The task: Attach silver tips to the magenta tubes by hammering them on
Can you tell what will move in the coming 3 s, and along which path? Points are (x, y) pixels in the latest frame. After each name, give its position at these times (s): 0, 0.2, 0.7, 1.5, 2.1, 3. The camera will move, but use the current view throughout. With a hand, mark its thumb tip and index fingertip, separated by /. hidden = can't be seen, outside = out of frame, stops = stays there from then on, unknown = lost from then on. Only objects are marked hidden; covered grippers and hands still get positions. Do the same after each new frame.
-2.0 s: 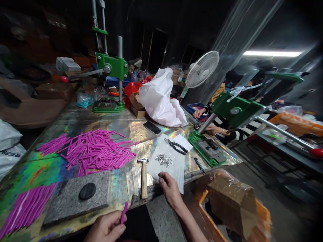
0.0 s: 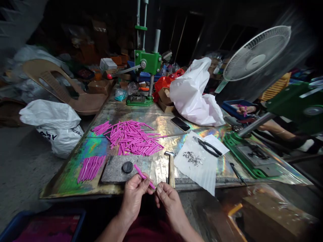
wooden-handled hammer: (171, 168) (171, 168) (171, 168) (171, 168) (171, 168) (148, 164)
magenta tube: (145, 177) (146, 178) (144, 177) (114, 163) (117, 163) (125, 163)
left hand: (150, 178)/(150, 180) (151, 180)/(150, 181) (149, 177)/(148, 181) (119, 164)/(119, 166) (121, 166)/(124, 168) (123, 166)/(127, 170)
right hand: (156, 185)/(157, 195) (156, 185)/(156, 196) (154, 183)/(156, 192) (155, 188)/(158, 199) (169, 179)/(170, 184) (155, 181)/(150, 163)

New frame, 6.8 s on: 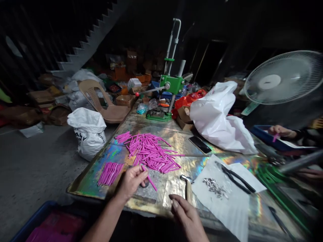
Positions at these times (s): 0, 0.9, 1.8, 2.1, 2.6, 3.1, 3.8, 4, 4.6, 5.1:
magenta tube: (149, 179) (176, 212) (176, 210) (175, 207) (171, 206) (163, 194) stops
small silver tip: hidden hidden (197, 201) (182, 206) (176, 209) (174, 210) (174, 211) (174, 211) (175, 209) (175, 206)
left hand: (149, 171)/(147, 174) (167, 211)/(171, 220) (175, 219)/(173, 226) (182, 215)/(179, 220) (178, 208)/(175, 217) (170, 197)/(167, 198) (170, 198)/(169, 199) (169, 197)/(168, 199) (170, 200)/(169, 202) (170, 201)/(170, 201)

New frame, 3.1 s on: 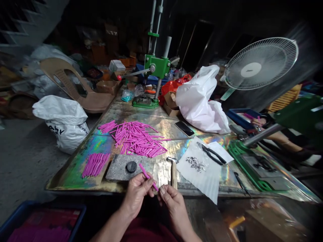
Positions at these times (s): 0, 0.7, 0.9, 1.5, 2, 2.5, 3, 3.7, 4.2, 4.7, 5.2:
magenta tube: (148, 177) (149, 178) (148, 178) (149, 180) (148, 179) (147, 178) (145, 177) (128, 167) (120, 163) stops
left hand: (155, 179)/(153, 180) (155, 180)/(154, 181) (155, 179)/(154, 181) (155, 181)/(155, 183) (155, 182)/(155, 182) (154, 180)/(154, 181) (152, 178)/(152, 179) (135, 168)/(134, 169) (126, 163)/(125, 164) stops
right hand: (160, 187)/(162, 199) (161, 188)/(162, 199) (161, 188)/(161, 198) (162, 186)/(162, 195) (161, 184)/(162, 192) (162, 183)/(161, 191) (160, 182)/(160, 192) (160, 184)/(160, 195) (163, 190)/(163, 196) (167, 188)/(167, 196) (177, 182)/(177, 189)

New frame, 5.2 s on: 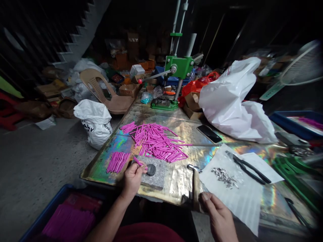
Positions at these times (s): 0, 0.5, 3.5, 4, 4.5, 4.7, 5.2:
magenta tube: (140, 163) (149, 164) hidden hidden hidden hidden hidden
magenta tube: hidden hidden hidden hidden (151, 159) (168, 187) (179, 193)
left hand: (144, 166)/(145, 167) (148, 166)/(151, 169) (117, 162)/(120, 164) (150, 150)/(149, 150) (149, 161)/(149, 165) (156, 187)/(158, 194) (181, 199)/(177, 190)
right hand: (201, 194)/(200, 201) (200, 189)/(197, 186) unknown

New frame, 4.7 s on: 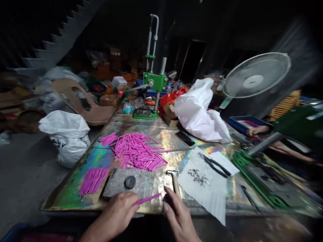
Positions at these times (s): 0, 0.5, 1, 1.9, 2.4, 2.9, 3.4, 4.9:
magenta tube: (148, 199) (157, 202) (152, 195) (152, 198) (153, 197) (148, 191) (146, 193) (120, 175)
small silver tip: hidden hidden hidden hidden (195, 185) (161, 207) (156, 209) hidden
left hand: (136, 201)/(137, 208) (158, 208)/(156, 199) (158, 199)/(156, 200) (158, 201)/(155, 204) (159, 199)/(157, 201) (154, 192)/(152, 195) (152, 194)/(151, 198) (125, 177)/(126, 179)
right hand: (166, 204)/(163, 191) (170, 199)/(167, 210) (205, 186)/(201, 186) (201, 185)/(201, 181) (197, 186)/(196, 191) (164, 204)/(164, 203) (157, 206)/(160, 205) (165, 208)/(166, 209)

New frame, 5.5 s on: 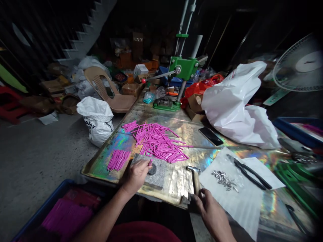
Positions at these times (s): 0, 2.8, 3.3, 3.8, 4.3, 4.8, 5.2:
magenta tube: hidden hidden hidden hidden (170, 188) (178, 188) (174, 183)
left hand: (150, 166)/(153, 169) (127, 155)/(129, 156) (150, 148)/(149, 152) (142, 148)/(144, 152) (161, 182)/(164, 188) (178, 187)/(175, 181) (182, 189)/(178, 189)

